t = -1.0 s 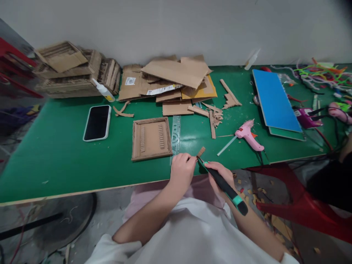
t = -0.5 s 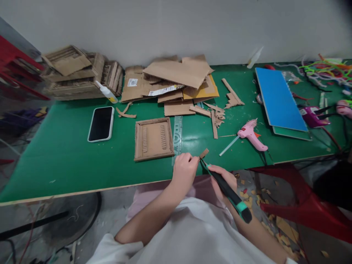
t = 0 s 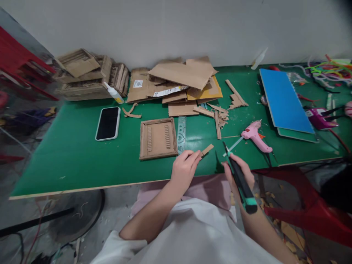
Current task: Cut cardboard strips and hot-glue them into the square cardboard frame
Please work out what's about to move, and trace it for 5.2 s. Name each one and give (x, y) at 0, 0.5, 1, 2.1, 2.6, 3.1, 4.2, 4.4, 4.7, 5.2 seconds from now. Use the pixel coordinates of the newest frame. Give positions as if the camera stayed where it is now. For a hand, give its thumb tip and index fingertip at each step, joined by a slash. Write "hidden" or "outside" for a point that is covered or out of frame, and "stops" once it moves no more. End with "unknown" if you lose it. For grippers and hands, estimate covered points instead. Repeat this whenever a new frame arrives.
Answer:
black and green utility knife: (241, 183) (199, 134) (185, 124) stops
short cardboard strip: (207, 150) (188, 125) (179, 125) hidden (154, 128) (157, 128) (136, 105) (147, 113) (151, 116) (149, 116)
left hand: (199, 158)/(201, 152) (180, 133)/(181, 128) (175, 128)/(178, 125) (168, 122)/(170, 120) (153, 126)/(156, 120) (153, 127)/(159, 120) (136, 105)/(132, 100) (150, 114)/(147, 109) (151, 116)/(149, 111) (150, 115)/(144, 112)
right hand: (226, 162)/(231, 151) (207, 130)/(198, 122) (181, 129)/(178, 122) (197, 119)/(195, 116) (196, 118)/(194, 115) (195, 119)/(194, 115) (161, 116)/(156, 112) (155, 121)/(150, 115) (160, 121)/(154, 119) (159, 124)/(153, 121)

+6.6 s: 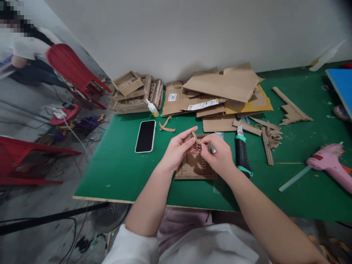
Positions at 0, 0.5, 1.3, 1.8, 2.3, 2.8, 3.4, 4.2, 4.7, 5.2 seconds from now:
left hand: (196, 139)/(197, 127) (194, 137)/(193, 125) (197, 141)/(195, 126) (197, 141)/(195, 126) (201, 146)/(197, 125) stops
right hand: (204, 145)/(202, 148) (202, 145)/(197, 143) (203, 145)/(200, 145) (202, 146)/(197, 142) (203, 145)/(201, 145) (203, 144)/(202, 146) (203, 144)/(197, 141) (203, 143)/(198, 142) (204, 144)/(200, 145) (205, 144)/(203, 146)

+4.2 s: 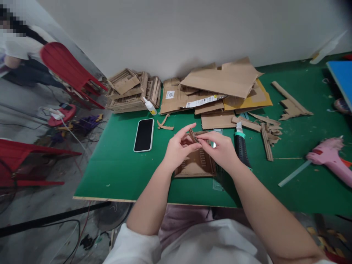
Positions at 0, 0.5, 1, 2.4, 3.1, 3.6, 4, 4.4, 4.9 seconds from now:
left hand: (202, 146)/(195, 124) (200, 144)/(196, 123) (200, 145)/(198, 124) (196, 135)/(191, 122) (191, 133)/(185, 121) (192, 134)/(191, 125) stops

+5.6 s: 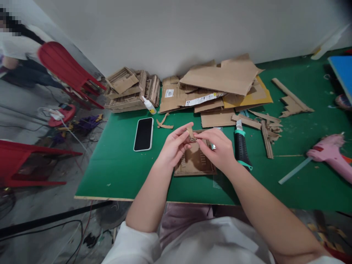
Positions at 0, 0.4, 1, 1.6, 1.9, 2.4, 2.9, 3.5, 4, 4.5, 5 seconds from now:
short cardboard strip: (191, 135) (193, 135) (197, 132) (199, 134) stops
left hand: (190, 132)/(192, 124) (190, 132)/(193, 125) (195, 134)/(194, 125) (200, 139)/(200, 132) (201, 140)/(200, 133) (202, 140)/(201, 135) (202, 140)/(203, 134) (196, 140)/(201, 131) stops
right hand: (200, 141)/(195, 138) (201, 142)/(196, 139) (206, 136)/(204, 139) (204, 135)/(201, 135) (205, 135)/(202, 136) (205, 135)/(203, 137) (206, 135)/(204, 138) (205, 139)/(199, 137) stops

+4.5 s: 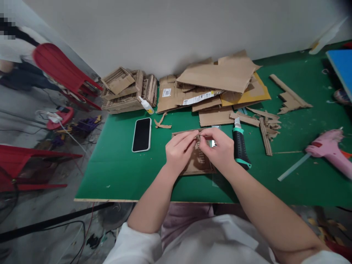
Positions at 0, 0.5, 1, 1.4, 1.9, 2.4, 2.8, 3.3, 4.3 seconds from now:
left hand: (194, 140)/(200, 132) (193, 141)/(200, 132) (193, 141)/(200, 132) (194, 142)/(201, 132) (192, 133)/(189, 122) (194, 135)/(189, 125) (193, 135)/(190, 125) (192, 135)/(189, 124) (194, 137)/(191, 127)

